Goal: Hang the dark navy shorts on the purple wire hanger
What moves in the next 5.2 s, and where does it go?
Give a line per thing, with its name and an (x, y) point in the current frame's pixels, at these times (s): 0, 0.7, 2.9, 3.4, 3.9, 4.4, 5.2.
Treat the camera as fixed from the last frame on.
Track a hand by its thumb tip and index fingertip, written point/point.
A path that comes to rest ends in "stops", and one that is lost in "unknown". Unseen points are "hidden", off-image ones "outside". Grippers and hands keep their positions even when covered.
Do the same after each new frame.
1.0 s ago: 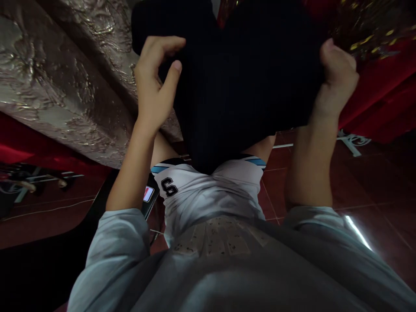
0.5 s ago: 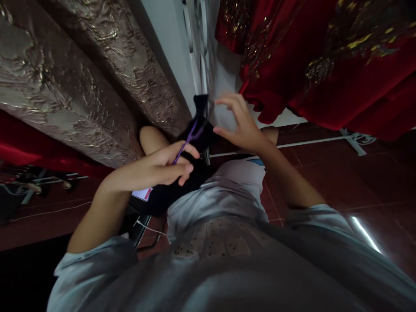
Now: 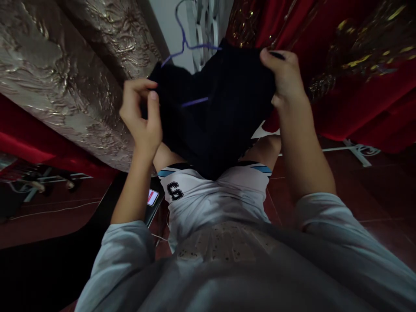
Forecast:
dark navy garment: (218, 111) (221, 124) (241, 113) (238, 118) (239, 117) (248, 142) (199, 148)
purple wire hanger: (187, 49) (208, 66) stops
left hand: (156, 95)/(158, 88) (206, 123)/(187, 114) (187, 132)/(188, 133) (209, 144)/(209, 146) (226, 128)/(234, 126) (248, 138)/(253, 135) (162, 152)/(157, 154)
right hand: (259, 52)/(263, 60) (273, 126)/(280, 124) (216, 132)/(216, 142) (212, 141)/(211, 138) (219, 141)/(217, 139) (251, 143)/(257, 145) (220, 119)/(225, 122)

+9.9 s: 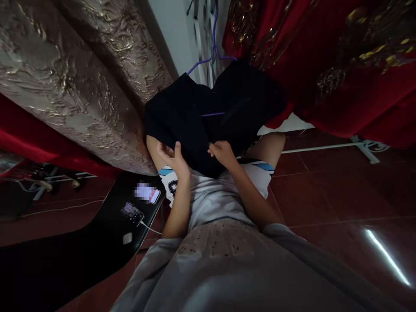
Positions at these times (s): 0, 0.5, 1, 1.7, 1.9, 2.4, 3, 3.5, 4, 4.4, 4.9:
dark navy garment: (214, 120) (217, 120) (218, 119) (217, 128) (216, 123) (233, 107) (234, 109) (241, 107) (252, 119) (248, 151) (216, 141)
left hand: (178, 146)/(160, 140) (207, 154)/(206, 145) (209, 147)/(209, 147) (227, 96)/(221, 98) (214, 95)/(216, 99) (172, 123)/(179, 129) unknown
right hand: (208, 145)/(210, 156) (209, 149)/(212, 158) (209, 129)/(209, 138) (224, 90)/(223, 104) (219, 112)/(221, 123) (220, 129)/(220, 137) (223, 132)/(223, 140) (228, 141)/(225, 121) (253, 133)/(253, 134) (260, 143)/(258, 146) (221, 103)/(215, 102)

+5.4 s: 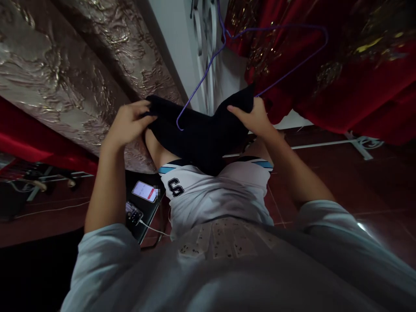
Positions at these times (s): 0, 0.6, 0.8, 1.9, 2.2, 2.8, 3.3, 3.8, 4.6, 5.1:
dark navy garment: (205, 137) (212, 139) (214, 140) (224, 121) (222, 113) (240, 94) (233, 99) (241, 88) (185, 163) (207, 101)
purple wire hanger: (226, 40) (226, 40) (224, 44) (208, 58) (211, 54) (226, 24) (222, 28) (254, 11) (157, 131) (193, 24)
left hand: (157, 118)/(154, 123) (177, 91)/(177, 91) (197, 89)/(197, 82) (173, 69)/(174, 68) (172, 76)/(169, 84) (187, 66)/(192, 50) (189, 70)/(183, 66) (198, 47)/(209, 41) (202, 122)/(202, 119) (116, 98)/(146, 99)
right hand: (227, 109)/(232, 110) (229, 118)/(231, 114) (219, 119)/(221, 122) unknown

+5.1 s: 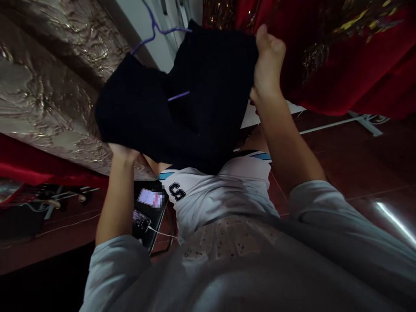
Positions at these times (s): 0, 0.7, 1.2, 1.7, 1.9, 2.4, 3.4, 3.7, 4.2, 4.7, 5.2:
dark navy garment: (192, 104) (200, 121) (199, 119) (196, 116) (197, 115) (193, 118) (195, 118) (200, 142) (207, 157) (206, 136) (201, 141)
purple wire hanger: (157, 33) (177, 63) stops
left hand: (102, 116)/(132, 111) (171, 132)/(159, 126) (178, 135)/(163, 128) (198, 154)/(186, 149) (204, 151)/(200, 147) (204, 146)/(202, 152) (128, 101)/(135, 106) (174, 127)/(180, 128) (198, 127)/(209, 122) (201, 147)/(197, 135) (193, 167)/(187, 168)
right hand: (263, 24)/(263, 52) (251, 102)/(247, 109) (209, 137)/(212, 147) (201, 142)/(207, 153) (199, 144)/(205, 154) (196, 104)/(196, 117) (196, 131)/(203, 139) (204, 129)/(206, 137) (195, 137)/(196, 140) (192, 114)/(194, 112) (179, 100)/(186, 102)

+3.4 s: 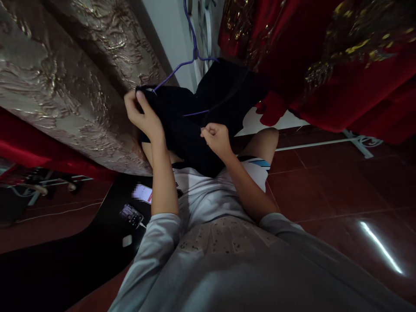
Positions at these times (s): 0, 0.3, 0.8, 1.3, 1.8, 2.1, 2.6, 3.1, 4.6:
dark navy garment: (202, 117) (203, 142) (209, 157) (211, 136) (206, 140) (210, 150) (203, 141) (193, 137) (212, 114)
left hand: (138, 92)/(144, 98) (178, 124)/(184, 126) (205, 126)/(215, 123) (205, 147)/(202, 134) (195, 165)/(189, 166) (208, 176)/(210, 175) (154, 134)/(161, 129) (141, 125)/(141, 124) (164, 89)/(160, 101)
right hand: (201, 130)/(207, 140) (209, 130)/(209, 138) (200, 136)/(200, 139) (200, 113)/(203, 111) (189, 98)/(195, 100) (211, 106)/(213, 114) (222, 110)/(234, 114) (218, 110)/(225, 116) unknown

